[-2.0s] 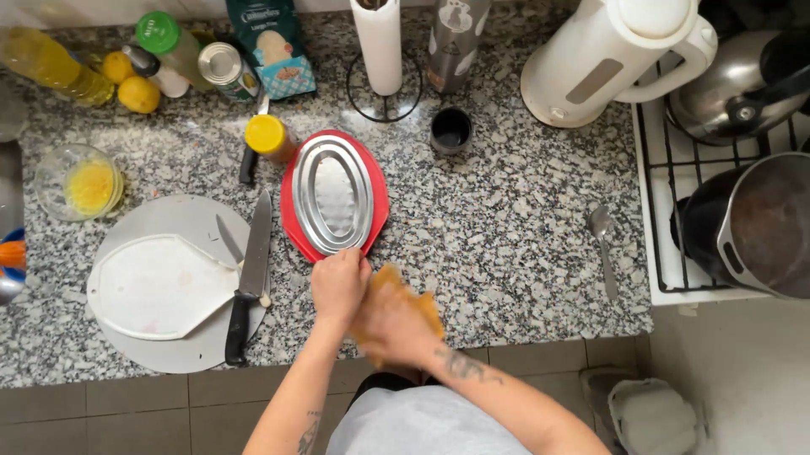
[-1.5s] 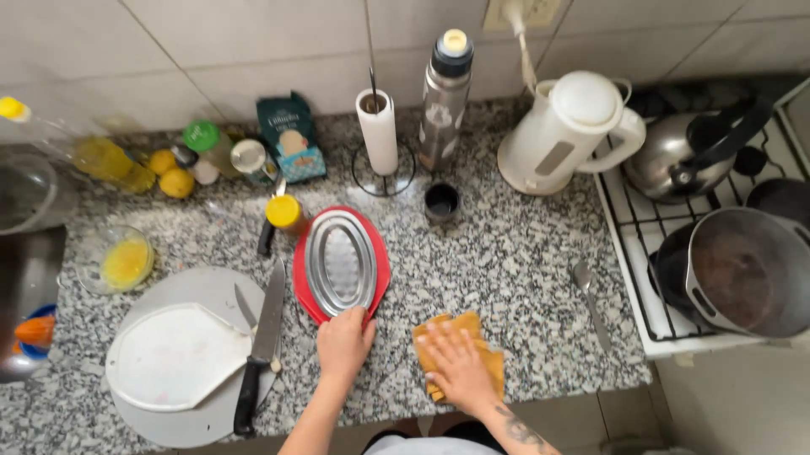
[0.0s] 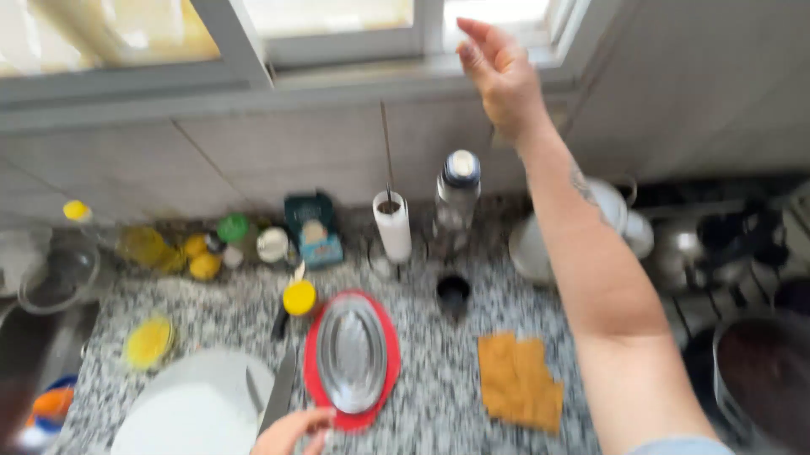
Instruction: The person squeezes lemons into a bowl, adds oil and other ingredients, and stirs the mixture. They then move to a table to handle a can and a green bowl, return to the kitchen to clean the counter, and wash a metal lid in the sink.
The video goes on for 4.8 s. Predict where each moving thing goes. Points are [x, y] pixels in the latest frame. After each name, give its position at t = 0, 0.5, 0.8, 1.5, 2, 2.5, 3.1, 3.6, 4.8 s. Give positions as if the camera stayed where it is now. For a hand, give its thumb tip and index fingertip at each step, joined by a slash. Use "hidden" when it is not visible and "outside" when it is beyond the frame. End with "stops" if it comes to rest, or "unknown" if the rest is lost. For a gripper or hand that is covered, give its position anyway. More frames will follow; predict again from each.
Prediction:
orange cleaning cloth: [519, 382] [492, 431] [476, 432] [651, 405] [627, 445] [547, 407] hidden hidden hidden
oval metal lid: [351, 353] [351, 353] [351, 353] [351, 353] [351, 353] [351, 353] [372, 326] hidden outside
metal spoon: [617, 395] [617, 395] [612, 382] hidden hidden [580, 361] hidden hidden hidden
left hand: [324, 439]/[333, 419] outside [610, 437]/[636, 430] [538, 383]/[554, 371] [580, 376]/[592, 372] outside/[428, 447] outside outside [14, 252]/[7, 239]
right hand: [469, 49]/[464, 27] [458, 427]/[456, 391] outside/[464, 445] [624, 390]/[630, 356] [603, 450]/[598, 422] [508, 404]/[491, 386] [395, 341]/[413, 334] unknown

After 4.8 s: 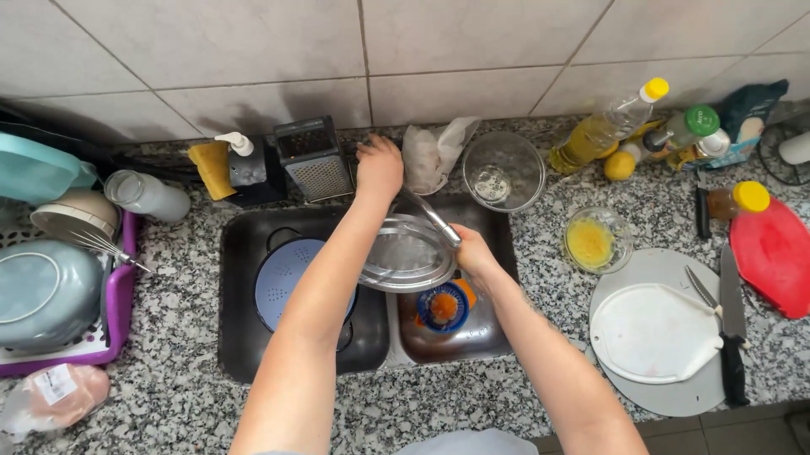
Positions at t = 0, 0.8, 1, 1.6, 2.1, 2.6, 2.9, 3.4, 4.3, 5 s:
oval metal lid: [405, 254] [446, 267] [433, 265] [407, 251] [422, 250] [484, 284] [492, 312] [422, 323] [225, 362] [229, 363]
left hand: [395, 157]/[383, 140] [396, 201]/[384, 179] [439, 277]/[425, 252] [461, 308]/[463, 277] [460, 308]/[455, 289] [374, 184]/[383, 141] [392, 222]/[395, 187] [389, 349]/[383, 338] [206, 418]/[211, 415] [127, 387]/[117, 384]
right hand: [440, 237]/[434, 230] [490, 253]/[481, 249] [474, 252]/[467, 249] [453, 245]/[447, 241] [470, 241]/[462, 237] [507, 270]/[503, 261] [540, 301]/[533, 290] [472, 300]/[474, 294] [386, 310]/[386, 323] [268, 360]/[268, 344]

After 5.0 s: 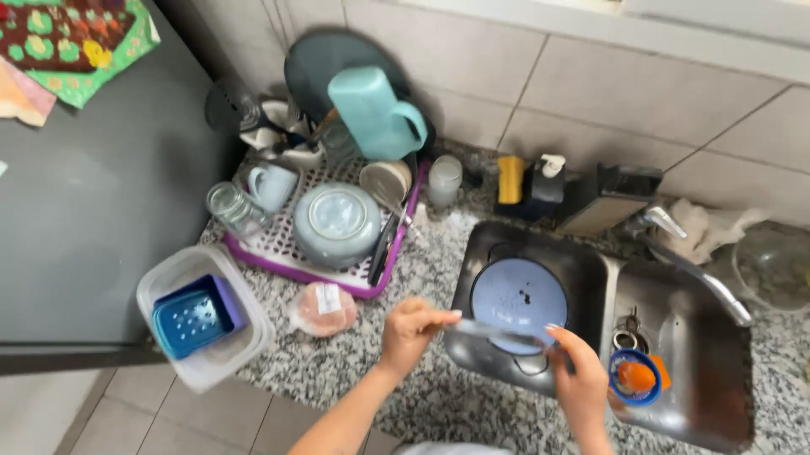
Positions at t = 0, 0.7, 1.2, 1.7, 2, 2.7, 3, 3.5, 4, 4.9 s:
oval metal lid: [501, 332] [484, 96] [408, 75] [429, 123] [429, 123] [429, 123] hidden hidden hidden hidden
left hand: [448, 317]/[455, 311] [403, 275]/[409, 262] [376, 190]/[367, 162] [389, 158]/[368, 109] [399, 191]/[389, 153] [497, 319]/[501, 285] [564, 414]/[574, 379] outside outside outside
right hand: [549, 344]/[551, 331] [539, 111]/[534, 104] [442, 77]/[443, 71] [447, 120]/[450, 99] [490, 214]/[489, 194] outside outside outside outside outside

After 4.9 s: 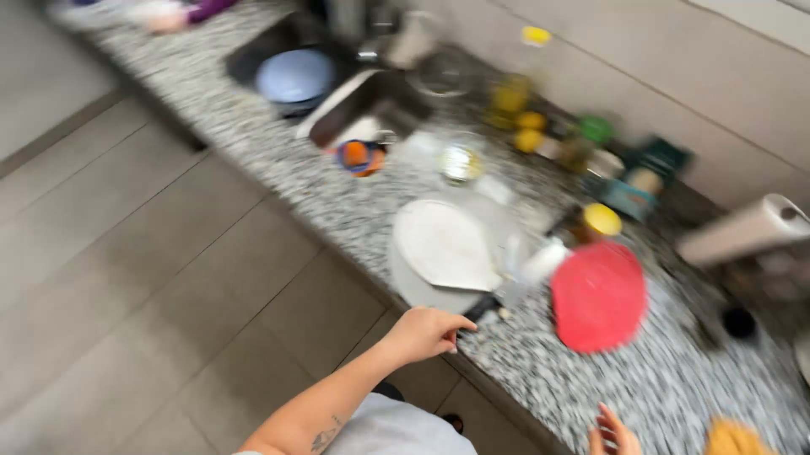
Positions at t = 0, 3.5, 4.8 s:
wire whisk: hidden [151, 201] [572, 387]
fork with brown handle: hidden outside [555, 381]
left hand: [451, 347]/[470, 331] outside [570, 248]/[585, 225]
right hand: [593, 428]/[601, 404] [148, 164]/[132, 173] [543, 395]/[540, 389]

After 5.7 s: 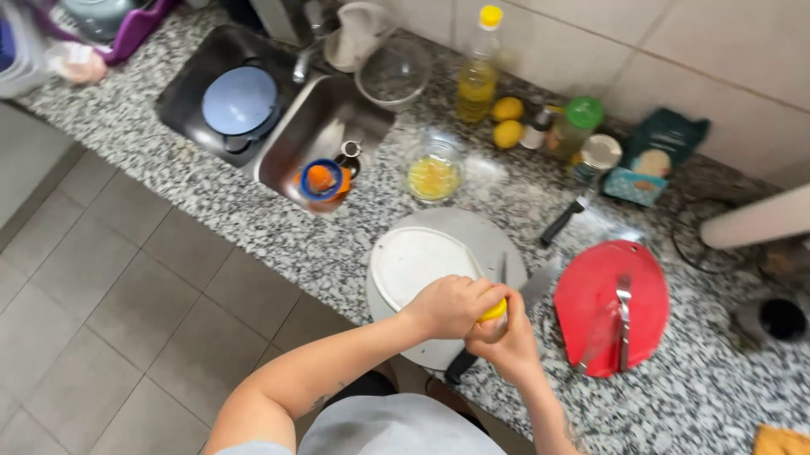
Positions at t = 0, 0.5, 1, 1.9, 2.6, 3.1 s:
fork with brown handle: [624, 318] [624, 318] [624, 318] [684, 303] [309, 179] [301, 172]
small glass mustard jar: [491, 325] [419, 275] [402, 261] [365, 214] [364, 198] [361, 198]
yellow jar lid: [492, 308] [357, 193] [357, 186] hidden hidden hidden
left hand: [496, 316]/[501, 294] [367, 208]/[367, 176] [359, 268]/[392, 205] [347, 217]/[356, 159] [343, 193]/[331, 138] [341, 193]/[324, 136]
right hand: [471, 339]/[490, 294] [372, 279]/[430, 245] [346, 252]/[414, 231] [675, 345]/[689, 346] [310, 227]/[310, 202] [300, 217]/[303, 191]

